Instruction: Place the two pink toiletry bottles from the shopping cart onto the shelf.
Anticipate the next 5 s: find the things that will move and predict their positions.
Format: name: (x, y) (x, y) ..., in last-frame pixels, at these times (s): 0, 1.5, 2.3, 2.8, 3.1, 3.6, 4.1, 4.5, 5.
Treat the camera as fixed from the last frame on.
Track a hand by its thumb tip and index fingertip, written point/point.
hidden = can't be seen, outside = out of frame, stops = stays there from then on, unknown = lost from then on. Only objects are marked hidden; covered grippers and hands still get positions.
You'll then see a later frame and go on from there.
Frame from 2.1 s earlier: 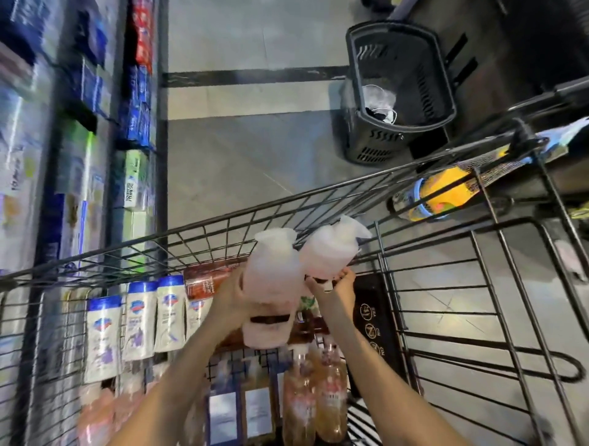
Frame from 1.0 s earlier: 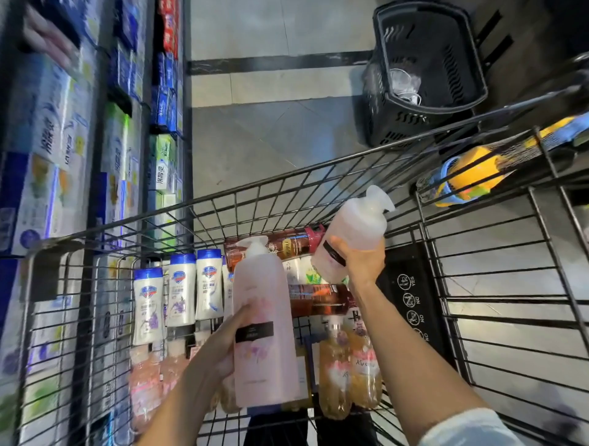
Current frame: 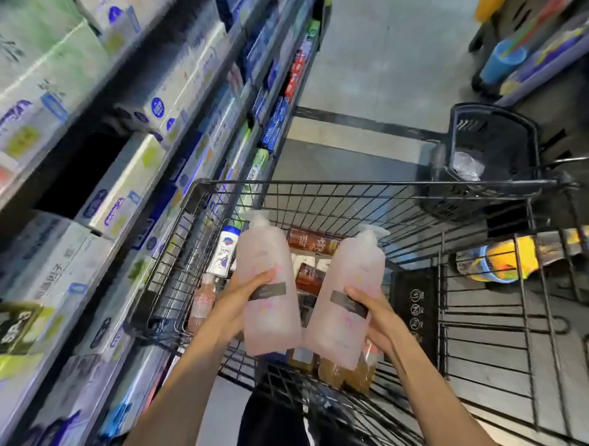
large pink pump bottle with black label: (268, 287) outside outside outside outside outside outside outside outside
large pink pump bottle with black label: (347, 299) outside outside outside outside outside outside outside outside
left hand: (275, 276)/(275, 270) outside outside outside outside outside outside outside outside
right hand: (343, 292)/(340, 280) outside outside outside outside outside outside outside outside

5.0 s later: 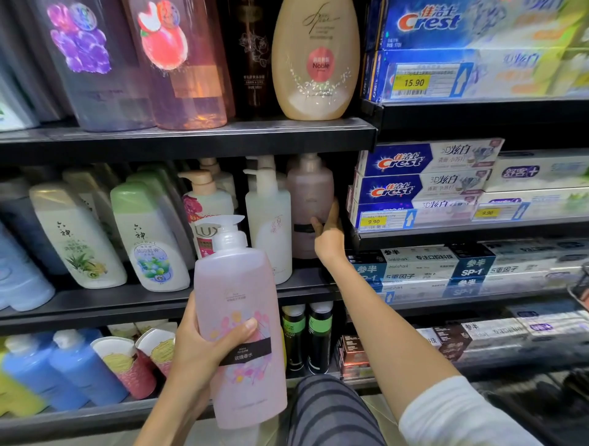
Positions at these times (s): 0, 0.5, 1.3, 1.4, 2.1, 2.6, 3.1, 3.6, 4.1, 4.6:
large pink pump bottle with black label: (239, 331) (251, 294) (317, 236) (316, 235) (324, 232) (325, 227) (322, 226) stops
large pink pump bottle with black label: (310, 208) (300, 175) (300, 175) (300, 175) (300, 175) (300, 175) (300, 175) (300, 175) (300, 175) hidden
left hand: (253, 332)/(231, 287) (271, 304)/(248, 269) (336, 248)/(312, 219) (335, 247)/(309, 222) (327, 246)/(306, 225) (326, 216)/(304, 208) (320, 210)/(294, 210) (320, 209)/(299, 211) (319, 209)/(298, 213) (292, 258)/(291, 252)
right hand: (319, 231)/(334, 205) (323, 241)/(331, 222) (375, 234)/(379, 217) (375, 234)/(379, 217) (376, 235)/(379, 220) (377, 235)/(379, 221) (376, 236)/(378, 221) (375, 237)/(377, 220) (377, 237)/(377, 220) (353, 259)/(350, 241)

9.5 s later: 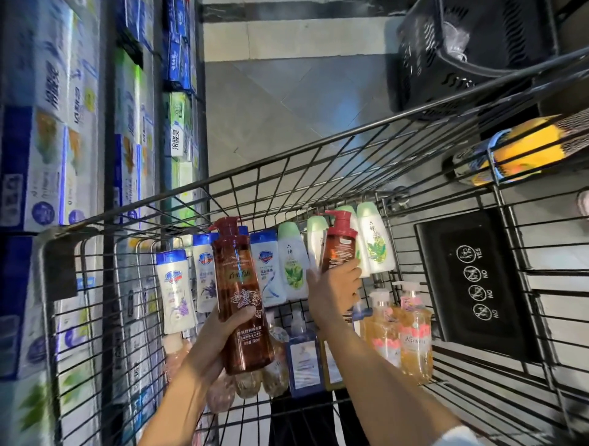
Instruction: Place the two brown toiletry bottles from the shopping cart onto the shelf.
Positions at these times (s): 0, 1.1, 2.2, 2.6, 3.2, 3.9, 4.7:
brown bottle with red pump: (240, 299) (253, 364) hidden hidden outside hidden outside
brown bottle with red pump: (338, 260) (379, 353) hidden hidden hidden outside outside
left hand: (263, 326)/(255, 295) (293, 411)/(263, 340) unknown
right hand: (307, 268)/(358, 259) (369, 367)/(350, 311) unknown

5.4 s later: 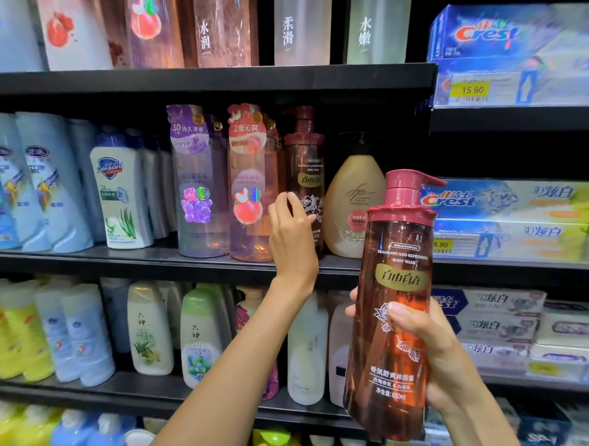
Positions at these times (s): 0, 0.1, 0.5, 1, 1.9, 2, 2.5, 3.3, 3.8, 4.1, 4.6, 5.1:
brown bottle with red pump: (392, 311) (390, 311) (394, 315) (392, 246) (321, 191) (322, 192) (317, 192) (309, 194) (307, 191) stops
left hand: (309, 219)/(291, 199) (308, 218)/(290, 198) (309, 216)/(293, 197) (284, 269)/(283, 247) (239, 269)/(234, 245) (238, 269)/(233, 246) (235, 272)/(240, 258) stops
right hand: (381, 323)/(360, 283) (377, 323)/(359, 283) (383, 327)/(366, 285) (373, 255)/(368, 231) (296, 203)/(324, 178) (294, 208)/(333, 178) (302, 230)/(336, 197) (299, 234)/(328, 198) (298, 228)/(329, 204) (302, 227)/(325, 211) (292, 230)/(319, 215) (292, 228)/(319, 213)

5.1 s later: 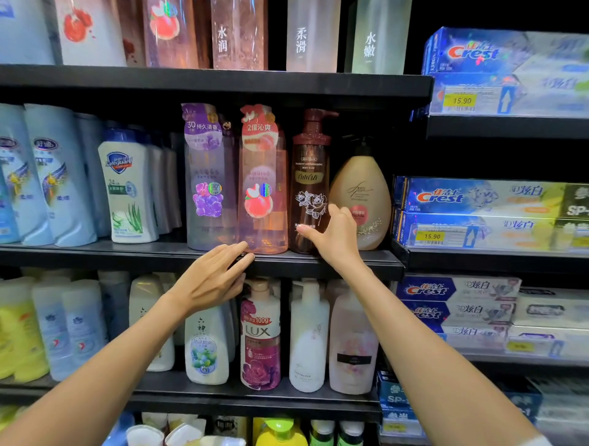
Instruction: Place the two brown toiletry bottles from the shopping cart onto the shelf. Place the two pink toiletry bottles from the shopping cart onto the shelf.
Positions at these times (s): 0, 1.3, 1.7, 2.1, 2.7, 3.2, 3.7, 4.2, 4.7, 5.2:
left hand: (244, 266)/(249, 250) (241, 353)/(251, 334) (333, 173)/(341, 219) unknown
right hand: (299, 222)/(322, 209) (382, 366)/(369, 333) unknown

